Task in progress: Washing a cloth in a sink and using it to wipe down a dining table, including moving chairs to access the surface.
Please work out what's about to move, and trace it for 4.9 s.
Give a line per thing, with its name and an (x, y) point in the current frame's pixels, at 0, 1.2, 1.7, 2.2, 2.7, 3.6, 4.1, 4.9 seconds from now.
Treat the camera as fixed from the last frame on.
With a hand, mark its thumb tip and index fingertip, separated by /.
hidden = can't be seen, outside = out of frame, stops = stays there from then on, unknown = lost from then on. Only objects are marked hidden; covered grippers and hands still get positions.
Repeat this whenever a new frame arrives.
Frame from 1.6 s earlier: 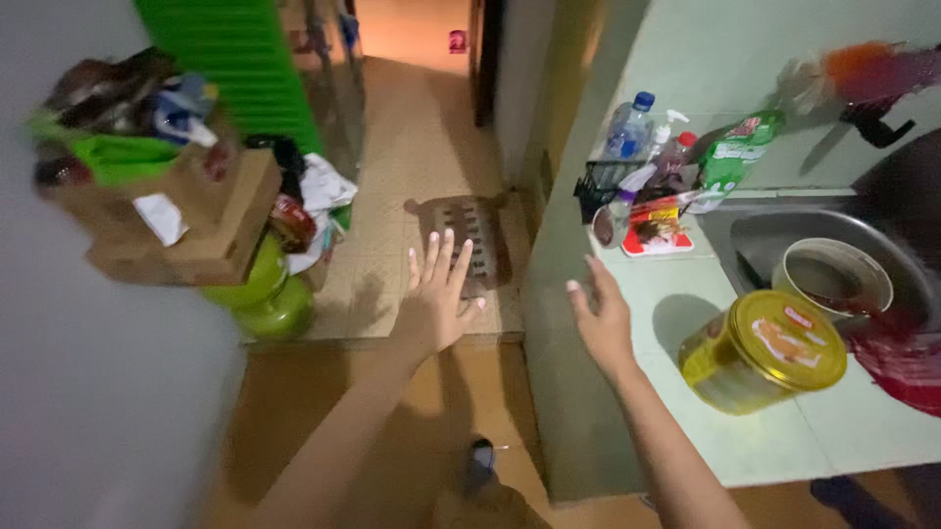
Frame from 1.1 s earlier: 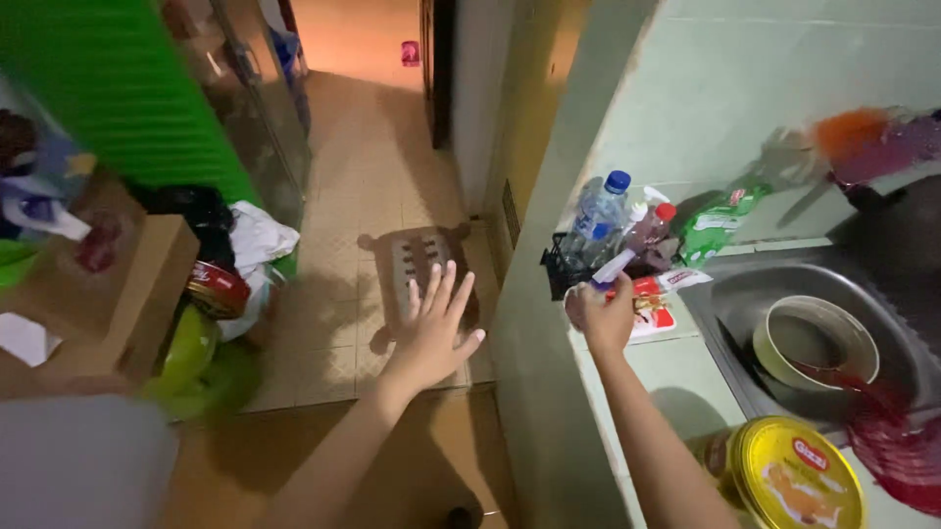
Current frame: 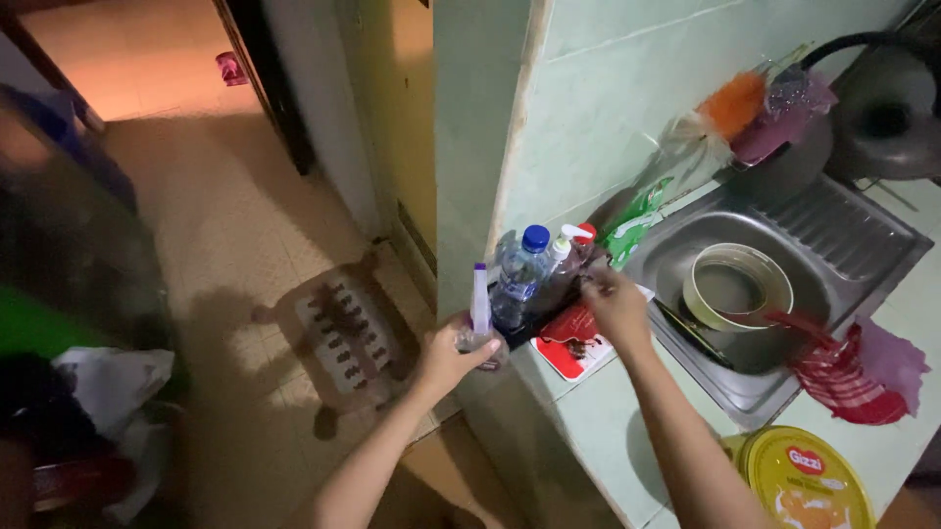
clear spray bottle with purple nozzle: (481, 332) (522, 328) (625, 373) outside outside outside outside outside
gray and purple cloth: (591, 270) (622, 297) (688, 395) outside outside outside outside outside
left hand: (497, 345)/(476, 321) (542, 350)/(523, 318) (629, 400)/(616, 355) outside outside outside outside outside
right hand: (582, 286)/(588, 275) (661, 279)/(651, 272) (738, 396)/(735, 365) outside outside outside outside outside

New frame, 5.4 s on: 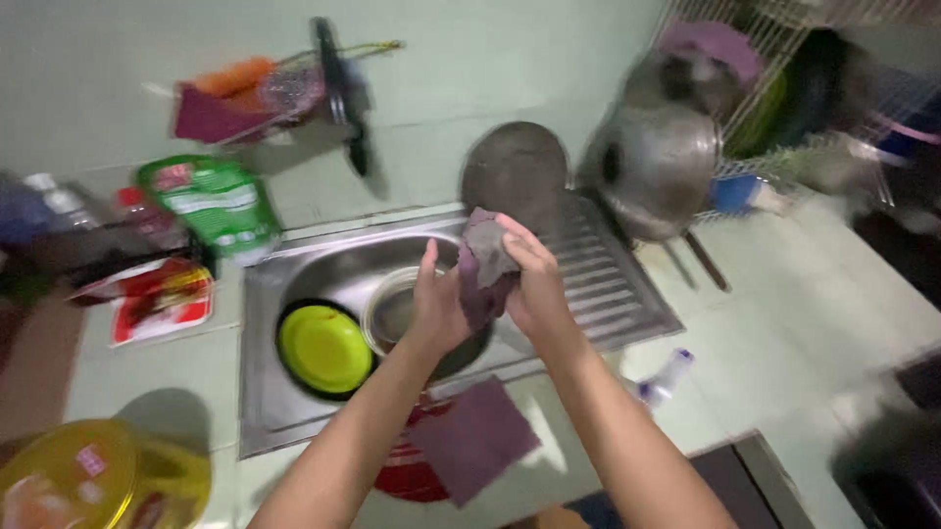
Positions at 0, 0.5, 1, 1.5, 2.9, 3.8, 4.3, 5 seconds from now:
gray and purple cloth: (485, 264) (351, 266) (362, 255) (344, 240) (361, 240) (356, 247) (370, 253) (354, 245)
left hand: (435, 245)/(491, 243) (336, 262)/(326, 248) (355, 246)/(351, 237) (368, 251)/(333, 212) (348, 212)/(362, 215) (322, 237)/(363, 226) (350, 236)/(369, 249) (367, 225)/(373, 233)
right hand: (509, 236)/(500, 217) (362, 196)/(361, 153) (350, 242)/(361, 221) (355, 254)/(353, 245) (351, 227)/(352, 228) (344, 212)/(355, 230) (357, 225)/(359, 232) (347, 218)/(357, 231)

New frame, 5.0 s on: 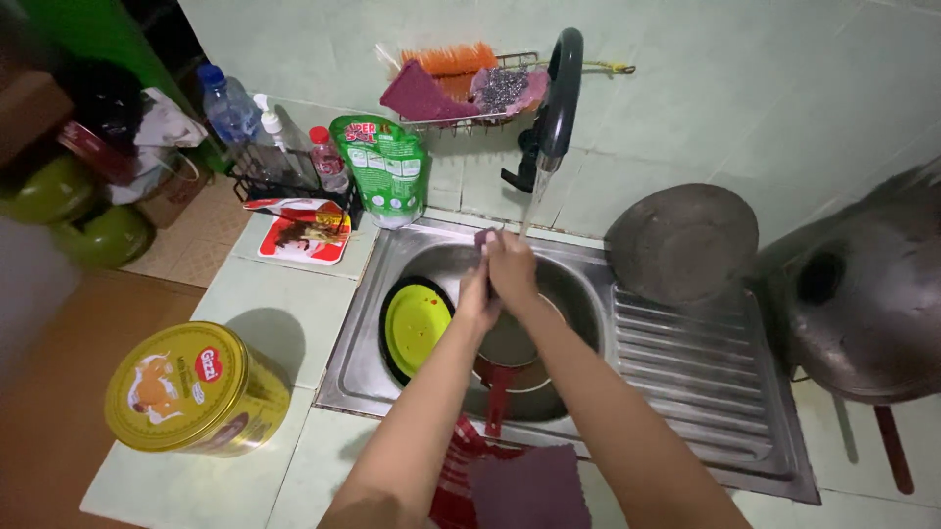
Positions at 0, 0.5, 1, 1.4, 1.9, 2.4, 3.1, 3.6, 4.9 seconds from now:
gray and purple cloth: (487, 257) (488, 271) (494, 237) (501, 252) (476, 287) (466, 304) (478, 322) (482, 304) (488, 285)
left hand: (508, 245)/(508, 251) (465, 267)/(465, 292) (525, 269)/(499, 223) (510, 271)/(506, 266) (481, 258)/(493, 268) (467, 274)/(470, 292) (483, 306)/(481, 326) (476, 311)/(474, 311) (474, 276)/(471, 294)
right hand: (491, 229)/(495, 244) (505, 229)/(504, 242) (494, 244)/(490, 229) (507, 211)/(503, 206) (473, 292)/(474, 295) (503, 179)/(522, 180) (482, 309)/(465, 316) (480, 294)/(484, 299) (492, 312)/(490, 264)

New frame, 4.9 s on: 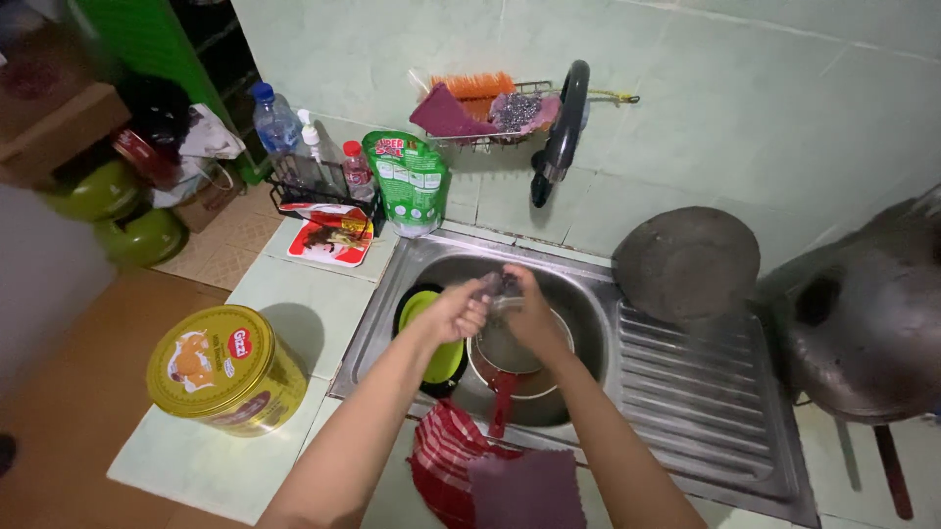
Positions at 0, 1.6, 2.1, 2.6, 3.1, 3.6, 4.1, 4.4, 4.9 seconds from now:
gray and purple cloth: (498, 289) (503, 304) (501, 282) (562, 313) (724, 446) (762, 513) outside outside hidden
left hand: (486, 281)/(482, 298) (507, 292)/(498, 319) (484, 283)/(488, 291) (554, 308)/(550, 309) (721, 431)/(712, 434) (787, 493)/(789, 525) outside outside unknown
right hand: (501, 314)/(502, 269) (520, 337)/(521, 324) (551, 330)/(548, 317) (671, 383)/(678, 367) outside outside outside outside unknown

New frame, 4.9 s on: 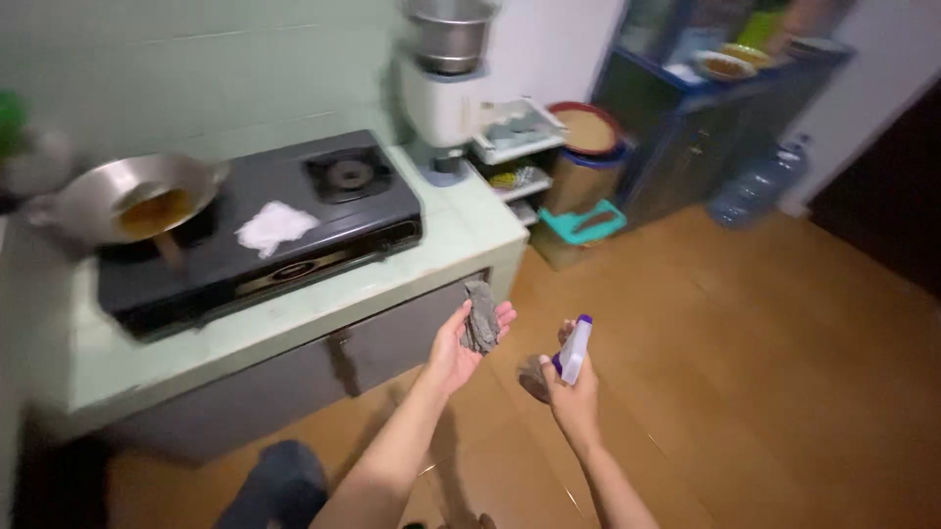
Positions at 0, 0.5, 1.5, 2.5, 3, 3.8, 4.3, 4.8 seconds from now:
clear spray bottle with purple nozzle: (556, 364) (748, 314) outside outside outside outside outside outside
gray and purple cloth: (479, 316) (660, 274) (936, 267) outside outside outside outside outside
left hand: (471, 303)/(500, 303) (658, 257)/(680, 269) (940, 250)/outside outside outside outside outside outside
right hand: (546, 359)/(568, 323) (717, 321)/(744, 316) outside outside outside outside outside outside

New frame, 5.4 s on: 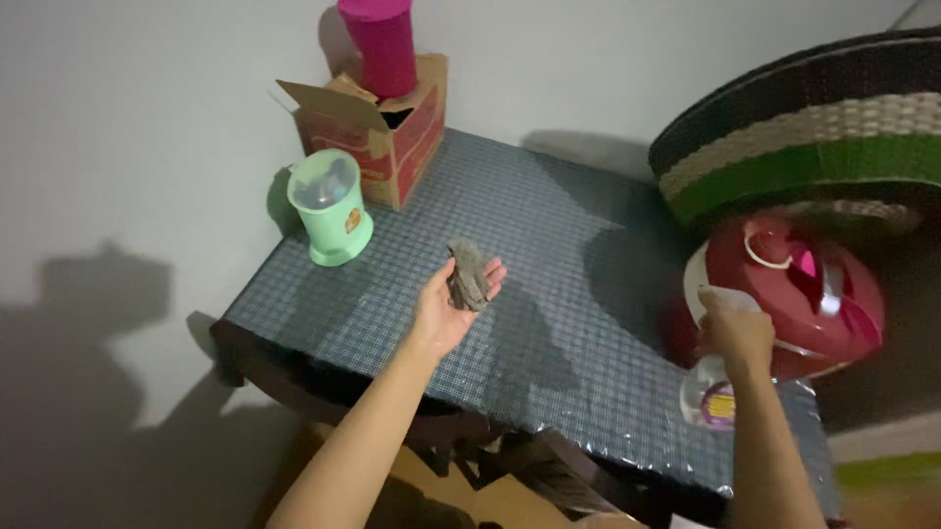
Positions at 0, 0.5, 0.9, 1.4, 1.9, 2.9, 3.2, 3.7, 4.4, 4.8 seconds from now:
clear spray bottle with purple nozzle: (718, 370) (616, 371) (491, 346) (514, 356) (821, 511) (700, 365) (638, 352) stops
gray and purple cloth: (466, 275) (430, 267) (304, 273) (266, 290) (485, 280) (549, 283) (505, 292) (527, 315) (508, 367) (509, 352)
left hand: (453, 260)/(483, 258) (416, 248)/(442, 250) (284, 261)/(317, 254) (243, 277)/(276, 267) (471, 264)/(505, 262) (541, 272)/(559, 273) (497, 281)/(511, 280) (528, 300)/(523, 310) (496, 346)/(477, 322) (537, 368)/(528, 359)
right hand: (692, 293)/(702, 323) (577, 296)/(587, 314) (430, 300)/(439, 304) (450, 313)/(461, 319) (784, 427)/(772, 439) (692, 346)/(714, 328) (634, 335)/(658, 325) (634, 375)/(655, 385) (511, 361)/(515, 352) (555, 363)/(556, 357)

